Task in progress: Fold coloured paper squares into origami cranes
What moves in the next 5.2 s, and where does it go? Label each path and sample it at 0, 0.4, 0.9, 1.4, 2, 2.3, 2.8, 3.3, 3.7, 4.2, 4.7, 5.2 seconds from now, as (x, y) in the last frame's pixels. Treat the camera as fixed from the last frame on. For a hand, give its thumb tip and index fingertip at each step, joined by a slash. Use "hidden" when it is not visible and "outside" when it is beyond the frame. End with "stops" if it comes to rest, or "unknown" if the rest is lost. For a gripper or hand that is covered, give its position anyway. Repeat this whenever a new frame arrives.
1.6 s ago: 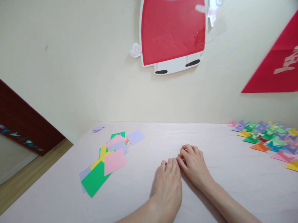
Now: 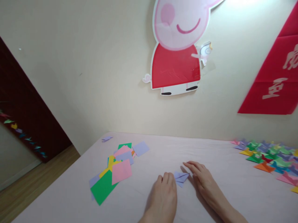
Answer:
lavender paper crane: (181, 178) (180, 183) (183, 193) (181, 191) (185, 193) (188, 195) (188, 194) (186, 193) (184, 190) (183, 185) (186, 178) (188, 181)
left hand: (170, 189)/(173, 179) (177, 184)/(175, 186) (177, 190)/(182, 189) (179, 197)/(182, 197) (180, 190)/(181, 191) (186, 191)/(187, 189) (188, 188)/(186, 187) (184, 183)/(186, 189) (185, 185)/(186, 186) (185, 179)/(185, 178) (189, 185)/(191, 177) (193, 188)/(195, 183)
right hand: (193, 173)/(182, 165) (184, 174)/(179, 175) (186, 178)/(183, 181) (186, 193)/(187, 198) (191, 189)/(188, 195) (190, 187)/(188, 192) (189, 186)/(190, 192) (188, 188)/(188, 188) (184, 183)/(188, 189) (186, 178)/(190, 185) (187, 178)/(185, 178) (188, 180)/(184, 180)

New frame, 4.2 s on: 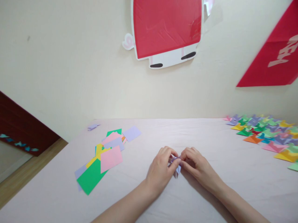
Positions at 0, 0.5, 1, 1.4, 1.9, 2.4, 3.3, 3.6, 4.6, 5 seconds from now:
lavender paper crane: (176, 166) (179, 159) (182, 162) (184, 163) (183, 162) (181, 160) (173, 159) stops
left hand: (179, 160)/(178, 159) (182, 165)/(185, 157) (186, 168)/(189, 162) (187, 169)/(188, 163) (186, 159)/(188, 162) (181, 156)/(182, 161) (115, 140)/(115, 137) (109, 146)/(106, 143) unknown
right hand: (180, 159)/(183, 165) (181, 159)/(178, 159) (182, 161)/(177, 161) (182, 160)/(179, 164) (181, 157)/(178, 158) (181, 154)/(183, 161) stops

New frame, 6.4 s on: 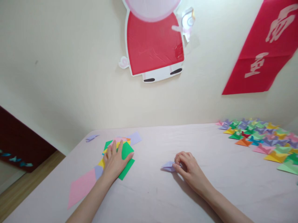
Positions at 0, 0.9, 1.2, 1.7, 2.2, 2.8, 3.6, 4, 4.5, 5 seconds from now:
lavender paper crane: (169, 167) (175, 166) (175, 168) (175, 168) (171, 167) (174, 169) (173, 169) (173, 169) (172, 168) (173, 172)
green paper square: (125, 151) (126, 158) stops
yellow paper square: (103, 161) (112, 158) stops
left hand: (129, 152)/(119, 141) (182, 195)/(175, 169) (187, 200)/(176, 172) (188, 201)/(179, 172) (188, 199)/(178, 171) (182, 199)/(171, 172) (178, 181)/(173, 165) (177, 176)/(174, 168) (173, 171)/(174, 168) (174, 169)/(173, 171)
right hand: (174, 163)/(179, 169) (175, 162)/(177, 170) (178, 161)/(179, 166) (180, 160)/(181, 165) (178, 162)/(175, 152) (182, 161)/(175, 152) (181, 168)/(178, 170) (181, 171)/(177, 173) (178, 167)/(178, 170) (176, 166)/(178, 172)

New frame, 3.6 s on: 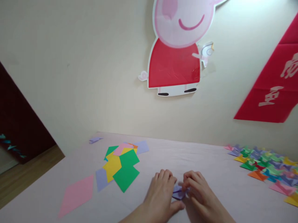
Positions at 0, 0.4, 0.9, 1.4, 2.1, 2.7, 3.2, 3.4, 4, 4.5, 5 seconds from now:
lavender paper crane: (178, 192) (179, 193) (177, 191) (179, 196) (177, 176) (177, 181) stops
left hand: (184, 208)/(178, 187) (182, 202)/(179, 191) (178, 194)/(179, 191) (180, 192)/(179, 195) (176, 180)/(176, 182) (179, 181)/(178, 189) (179, 181)/(177, 186) (178, 182)/(177, 186) (178, 180)/(176, 185) (177, 178)/(176, 184) (176, 177)/(175, 181)
right hand: (188, 193)/(184, 194) (187, 197)/(183, 199) (184, 191)/(184, 194) (183, 189)/(184, 197) (181, 177)/(179, 183) (181, 177)/(180, 184) (181, 178)/(181, 184) (181, 178)/(181, 183) (181, 177)/(181, 183) (178, 179)/(179, 185) (180, 180)/(183, 191)

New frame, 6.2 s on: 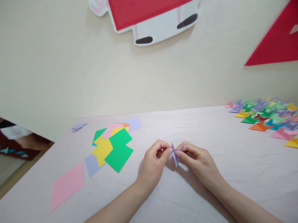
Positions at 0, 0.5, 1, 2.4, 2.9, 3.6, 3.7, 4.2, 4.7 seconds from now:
lavender paper crane: (175, 154) (178, 152) (176, 152) (180, 153) (178, 151) (179, 149) (179, 149) (180, 153) (182, 154)
left hand: (172, 149)/(171, 153) (176, 152)/(173, 159) (172, 151)/(170, 157) (180, 158)/(177, 163) (179, 154)/(176, 161) (175, 152)/(175, 154) (175, 152)/(175, 155) (172, 151)/(172, 157) (178, 151)/(175, 156)
right hand: (175, 151)/(179, 160) (176, 149)/(182, 159) (176, 150)/(181, 157) (180, 147)/(181, 152) (179, 147)/(179, 149) (178, 149)/(179, 153) (178, 150)/(178, 153) (179, 152)/(174, 154) (180, 152)/(176, 153)

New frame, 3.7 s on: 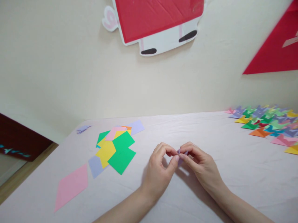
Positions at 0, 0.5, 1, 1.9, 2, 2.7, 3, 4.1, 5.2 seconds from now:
lavender paper crane: (181, 153) (182, 156) (184, 158) (188, 155) (185, 153) (178, 153) (175, 154) (176, 152) (178, 153)
left hand: (177, 156)/(177, 158) (174, 154)/(174, 160) (180, 154)/(177, 160) (180, 159)/(180, 163) (182, 160)/(182, 161) (174, 152)/(172, 157) (171, 150)/(168, 156) (176, 154)/(173, 158) (176, 156)/(168, 149)
right hand: (179, 154)/(180, 157) (181, 155)/(176, 157) (182, 155)/(178, 157) (182, 153)/(184, 159) (182, 151)/(183, 157) (181, 150)/(181, 144) (183, 154)/(176, 155) (180, 151)/(180, 148) (175, 155)/(176, 152)

